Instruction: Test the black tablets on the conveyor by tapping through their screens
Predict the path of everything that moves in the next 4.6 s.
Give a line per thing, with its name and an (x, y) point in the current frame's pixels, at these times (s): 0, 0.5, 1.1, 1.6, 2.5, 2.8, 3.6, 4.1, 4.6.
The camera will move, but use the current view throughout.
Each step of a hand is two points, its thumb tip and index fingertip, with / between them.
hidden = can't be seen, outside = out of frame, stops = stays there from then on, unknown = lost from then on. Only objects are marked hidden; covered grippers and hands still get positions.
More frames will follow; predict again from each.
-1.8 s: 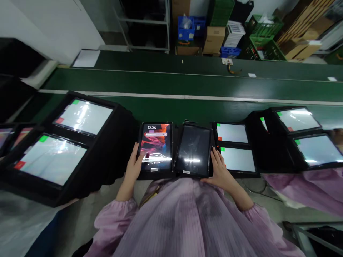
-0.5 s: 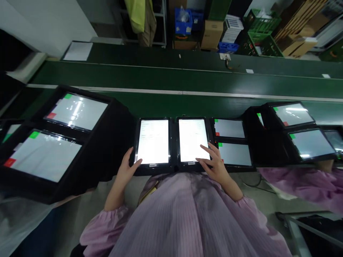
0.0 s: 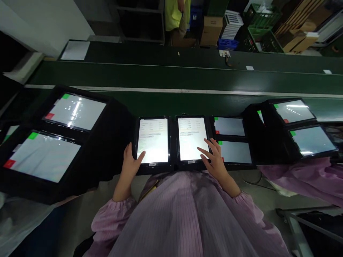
left hand: (142, 150)/(130, 142) (137, 154)/(131, 145) (138, 157)/(133, 145) (137, 157)/(132, 145) (136, 156)/(132, 145) (134, 153)/(131, 144) (134, 151)/(131, 145) (134, 151)/(131, 146) (129, 149)/(129, 144)
right hand: (201, 154)/(194, 148) (198, 162)/(194, 166) (192, 160)/(184, 157) (191, 161)/(185, 158) (204, 140)/(198, 137) (200, 135)/(195, 133) (194, 143)/(188, 144) (189, 143)/(185, 145) (208, 140)/(201, 140)

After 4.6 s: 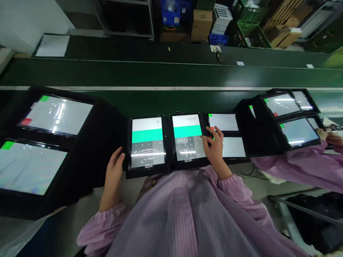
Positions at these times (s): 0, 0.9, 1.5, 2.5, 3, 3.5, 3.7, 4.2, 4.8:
left hand: (122, 151)/(122, 146) (121, 151)/(123, 146) (126, 149)/(127, 144) (127, 149)/(128, 144) (128, 148)/(129, 143) (128, 147)/(129, 142) (128, 147)/(129, 143) (129, 145)/(128, 139) (132, 143)/(129, 136)
right hand: (203, 137)/(196, 137) (199, 130)/(193, 130) (189, 133)/(184, 133) (158, 139)/(154, 137) (157, 138)/(153, 135) (160, 136)/(156, 134) (155, 141)/(151, 135) (148, 148)/(142, 145) (155, 138)/(151, 136)

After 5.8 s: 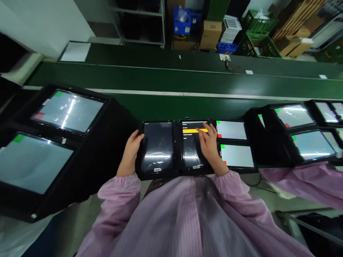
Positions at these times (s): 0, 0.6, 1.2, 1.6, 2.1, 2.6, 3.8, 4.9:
black tray holding two tablets: (177, 148) (177, 148) (177, 148) (177, 148) (177, 148) (177, 148) (178, 150) (243, 149)
left hand: (142, 133)/(140, 129) (142, 136)/(141, 129) (139, 149)/(137, 142) (144, 140)/(137, 131) (145, 129)/(145, 127) (141, 134)/(142, 132) (137, 153)/(138, 150) (160, 141)/(158, 140)
right hand: (199, 133)/(194, 129) (215, 145)/(212, 137) (195, 155)/(190, 155) (195, 141)/(194, 135) (197, 135)/(196, 130) (200, 143)/(194, 140) (215, 144)/(210, 143) (234, 168)/(235, 168)

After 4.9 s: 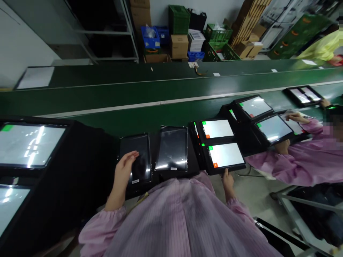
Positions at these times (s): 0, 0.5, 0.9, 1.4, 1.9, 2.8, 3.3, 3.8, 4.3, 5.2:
left hand: (136, 153)/(135, 152) (164, 158)/(162, 149) (160, 157)/(161, 153) (149, 139)/(148, 131) (148, 136)/(146, 128) (120, 172)/(119, 168) (134, 166)/(116, 159) (123, 169)/(116, 163) (132, 177)/(115, 168) (126, 175)/(113, 168)
right hand: (218, 163)/(219, 163) (188, 145)/(190, 141) (183, 143)/(187, 134) (183, 139)/(185, 131) (184, 136)/(185, 130) (185, 156)/(190, 142) (187, 170)/(182, 170) (189, 159)/(185, 150) (185, 168)/(181, 171) (183, 167)/(179, 170)

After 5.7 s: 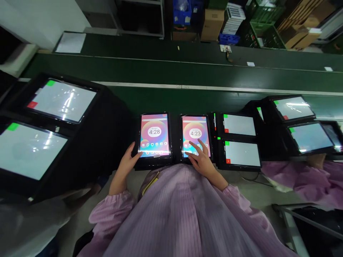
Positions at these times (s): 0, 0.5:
right hand: (189, 156)/(183, 154) (196, 153)/(188, 150)

